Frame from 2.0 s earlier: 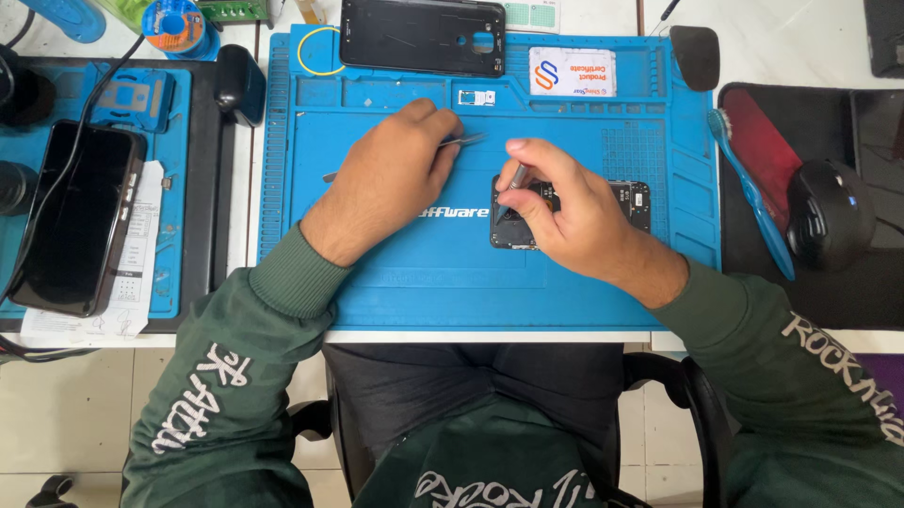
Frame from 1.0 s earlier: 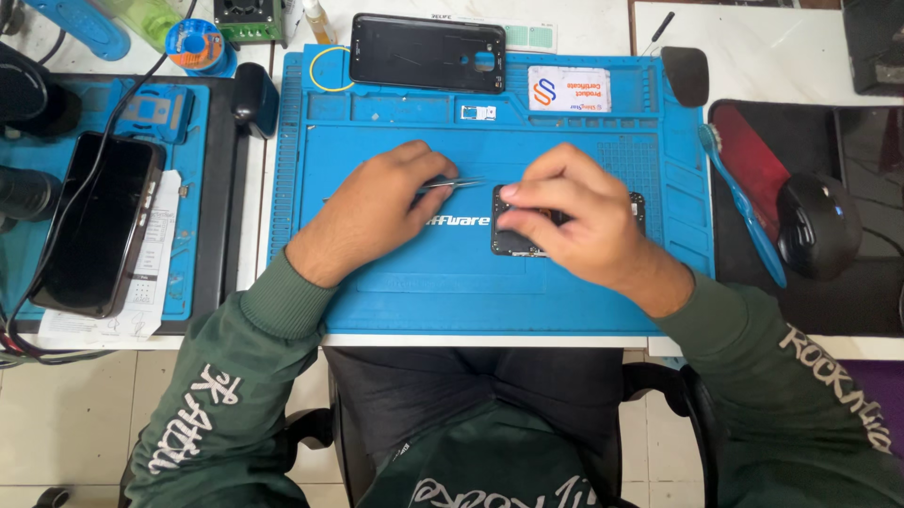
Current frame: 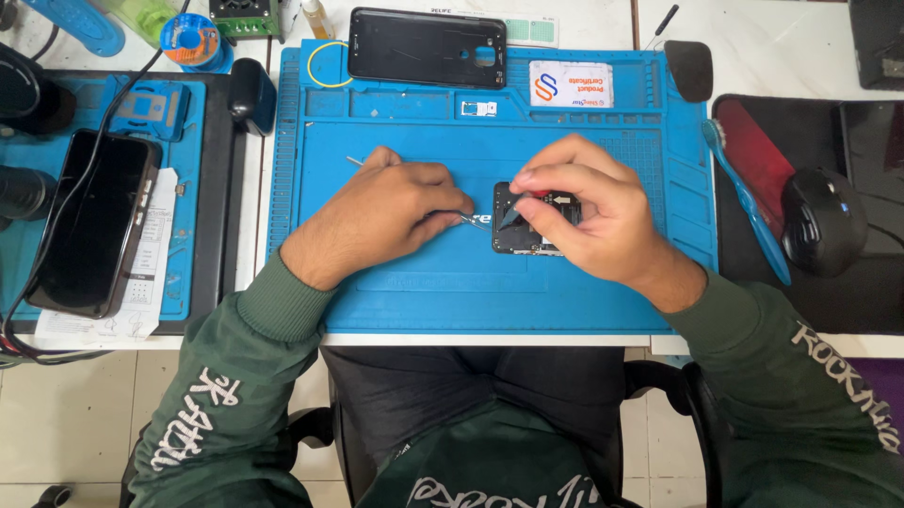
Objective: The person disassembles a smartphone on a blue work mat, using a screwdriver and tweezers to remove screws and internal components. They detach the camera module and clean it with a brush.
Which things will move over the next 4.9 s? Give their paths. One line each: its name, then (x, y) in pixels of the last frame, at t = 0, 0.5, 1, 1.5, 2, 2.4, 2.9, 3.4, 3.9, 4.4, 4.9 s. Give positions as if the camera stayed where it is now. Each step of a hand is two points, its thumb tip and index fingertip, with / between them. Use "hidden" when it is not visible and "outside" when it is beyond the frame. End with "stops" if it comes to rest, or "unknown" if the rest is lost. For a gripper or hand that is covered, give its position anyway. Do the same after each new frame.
red-capped precision screwdriver: (520, 207) (522, 209) (522, 206) (515, 219) (516, 217) (515, 236) (517, 222) (515, 220) (526, 202) stops
metal tweezers: (420, 195) (422, 191) (422, 190) (422, 188) (420, 196) (415, 220) (418, 224) (425, 230) stops
left hand: (458, 227)/(468, 215) (458, 227)/(472, 221) (457, 225)/(471, 221) (462, 227)/(474, 219) (463, 225)/(466, 222) (459, 236)/(462, 228) (460, 240)/(456, 236) (460, 241)/(465, 232) stops
right hand: (520, 206)/(519, 182) (522, 214)/(524, 191) (529, 204)/(516, 185) (512, 233)/(511, 208) (522, 220)/(510, 204) (517, 245)/(515, 232) (525, 222)/(510, 212) (514, 230)/(516, 205) (533, 200)/(530, 180) (527, 219)/(520, 192) (528, 206)/(512, 183)

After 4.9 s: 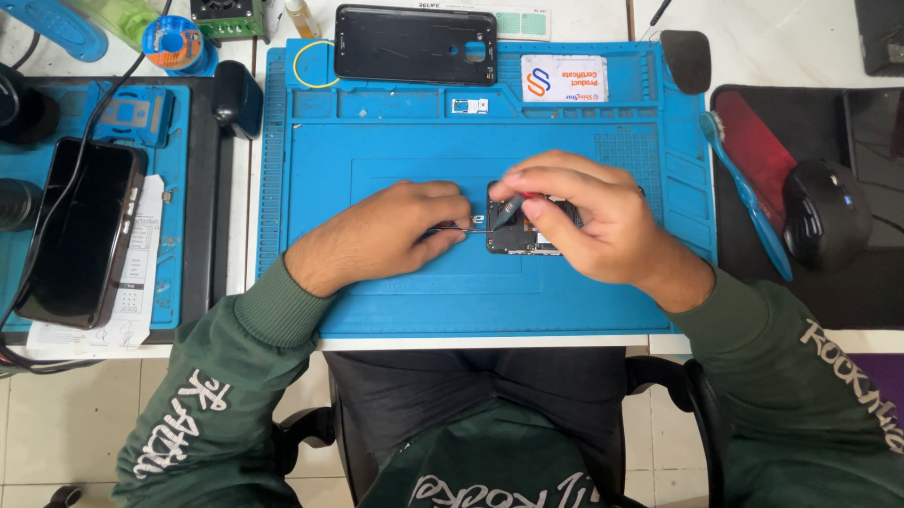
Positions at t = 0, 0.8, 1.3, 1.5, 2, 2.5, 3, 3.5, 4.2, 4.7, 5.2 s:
red-capped precision screwdriver: (514, 205) (583, 132) (573, 137) (561, 159) (514, 202) (509, 223) (501, 231) (506, 239) stops
metal tweezers: (418, 229) (410, 180) (395, 147) (398, 149) (414, 181) (417, 198) (412, 227) (416, 248) stops
left hand: (462, 241)/(463, 230) (437, 176)/(442, 163) (430, 129)/(438, 108) (431, 133)/(440, 109) (447, 178)/(458, 152) (449, 197)/(460, 174) (439, 236)/(454, 218) (441, 266)/(461, 248) (449, 265)/(462, 250) (453, 263)/(463, 250) (455, 261)/(463, 250)
right hand: (521, 206)/(504, 184) (568, 146)/(606, 68) (559, 156)/(592, 78) (546, 176)/(571, 93) (505, 220)/(511, 152) (487, 259)/(506, 202) (478, 259)/(495, 212) (496, 255)/(503, 223) (508, 258)/(506, 227) (518, 235)/(516, 222) (514, 243)/(520, 228)

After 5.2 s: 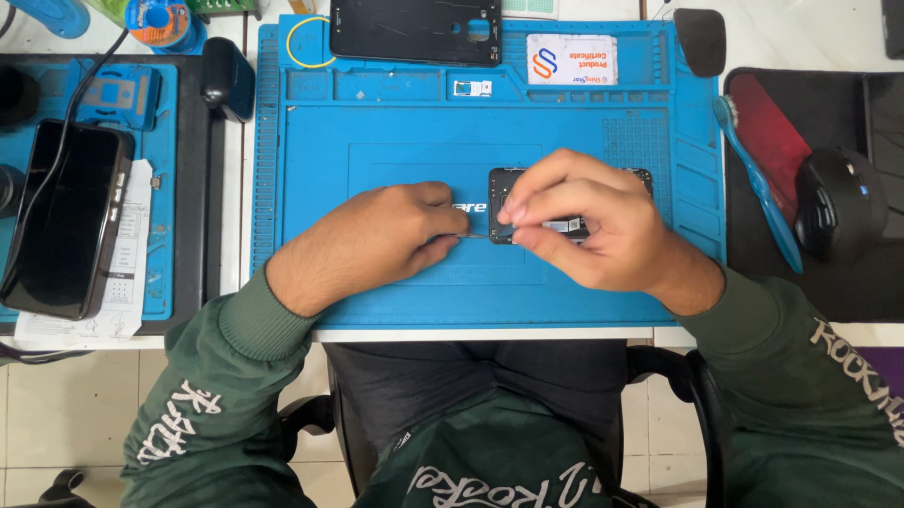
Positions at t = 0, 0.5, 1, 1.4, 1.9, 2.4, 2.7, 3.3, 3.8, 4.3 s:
red-capped precision screwdriver: (511, 227) (511, 236) (514, 220) (511, 223) (507, 235) (518, 237) (511, 244) (530, 196) (588, 145) (571, 146)
metal tweezers: (417, 236) (417, 235) (418, 233) (420, 233) (419, 234) (421, 238) (422, 240) (421, 238) (398, 151) (381, 121)
left hand: (455, 247)/(462, 236) (455, 246)/(463, 235) (454, 248)/(462, 237) (456, 249)/(463, 236) (458, 251)/(465, 238) (459, 250)/(462, 237) (465, 252)/(463, 238) (463, 248)/(461, 237) (436, 140)/(436, 129) (425, 108)/(434, 93)
right hand: (516, 231)/(523, 215) (516, 240)/(516, 231) (520, 223)/(510, 200) (520, 213)/(515, 204) (517, 241)/(514, 229) (515, 239)/(518, 230) (512, 254)/(510, 240) (536, 196)/(533, 171) (576, 229)/(579, 176) (573, 253)/(564, 170)

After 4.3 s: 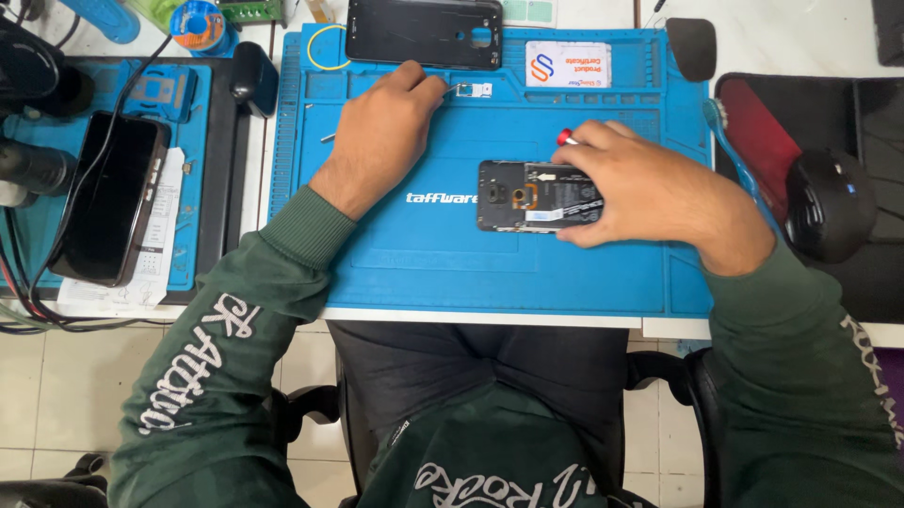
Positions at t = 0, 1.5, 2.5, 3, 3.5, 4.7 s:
red-capped precision screwdriver: (566, 140) (491, 188) (493, 201) (485, 200) (494, 195) (493, 192)
metal tweezers: (391, 113) (399, 139) (397, 206) (393, 205) (394, 209) (394, 233)
opened smartphone with exposed battery: (554, 198) (535, 185) stops
left hand: (431, 103)/(440, 89) (451, 131)/(453, 114) (435, 225)/(443, 211) (430, 234)/(440, 219) (429, 236)/(442, 221) (431, 246)/(446, 225)
right hand: (567, 241)/(560, 162) (483, 213)/(492, 162) (496, 206)/(478, 184) (490, 206)/(483, 187) (504, 206)/(489, 178) (498, 195)/(487, 166)

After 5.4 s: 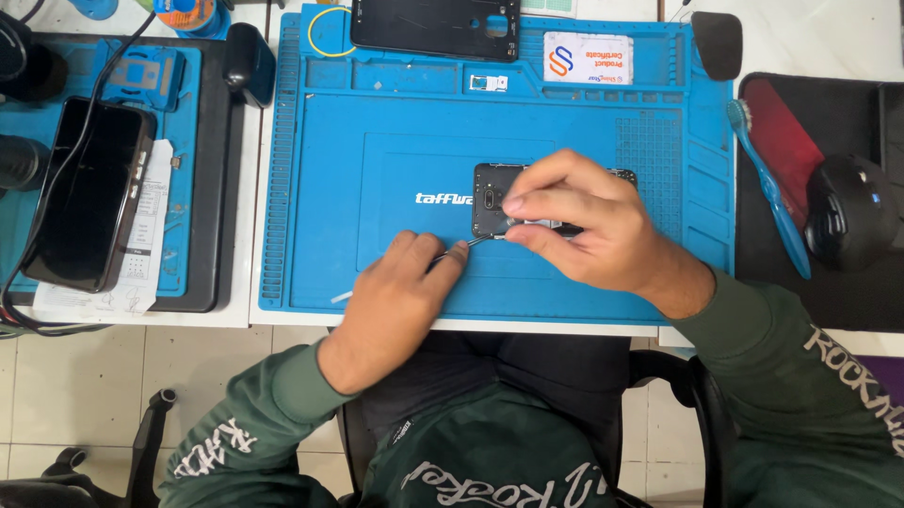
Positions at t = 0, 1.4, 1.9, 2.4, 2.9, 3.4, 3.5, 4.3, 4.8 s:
red-capped precision screwdriver: (511, 220) (511, 223) (513, 223) (515, 219) (515, 213) (520, 193) stops
metal tweezers: (414, 267) (420, 286) (423, 289) (431, 295) (434, 299) (412, 275) stops
left hand: (443, 279)/(463, 245) (453, 291)/(465, 250) (450, 292)/(464, 249) (454, 288)/(464, 244) (458, 291)/(469, 247) (450, 281)/(468, 243) stops
right hand: (509, 236)/(512, 206) (510, 236)/(507, 207) (520, 221)/(507, 207) (514, 230)/(511, 204) (524, 213)/(510, 189) (532, 196)/(524, 144) (532, 196)/(524, 144) (531, 198)/(522, 153) (530, 200)/(521, 159)

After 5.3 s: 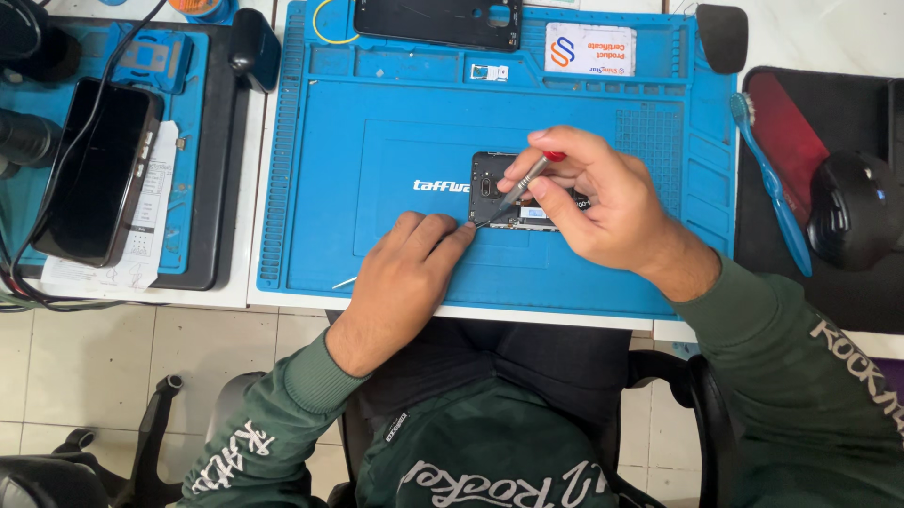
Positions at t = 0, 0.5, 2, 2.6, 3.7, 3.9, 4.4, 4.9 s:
red-capped precision screwdriver: (524, 183) (522, 185) (551, 163) (556, 153) (652, 78) (630, 101) (544, 174) (534, 194)
metal tweezers: (412, 254) (412, 255) (403, 258) (404, 260) (404, 98) (409, 104) (417, 133) (418, 134)
left hand: (449, 258)/(470, 224) (451, 262)/(471, 227) (445, 270)/(467, 241) (448, 274)/(470, 246) (457, 89)/(462, 80) (464, 89)/(470, 80) (475, 120)/(484, 106) (474, 123)/(482, 105)
right hand: (535, 185)/(529, 140) (535, 188)/(527, 141) (564, 163)/(565, 108) (570, 152)/(579, 94) (657, 59)/outside (636, 96)/(683, 24) (541, 185)/(557, 119) (519, 222)/(538, 168)

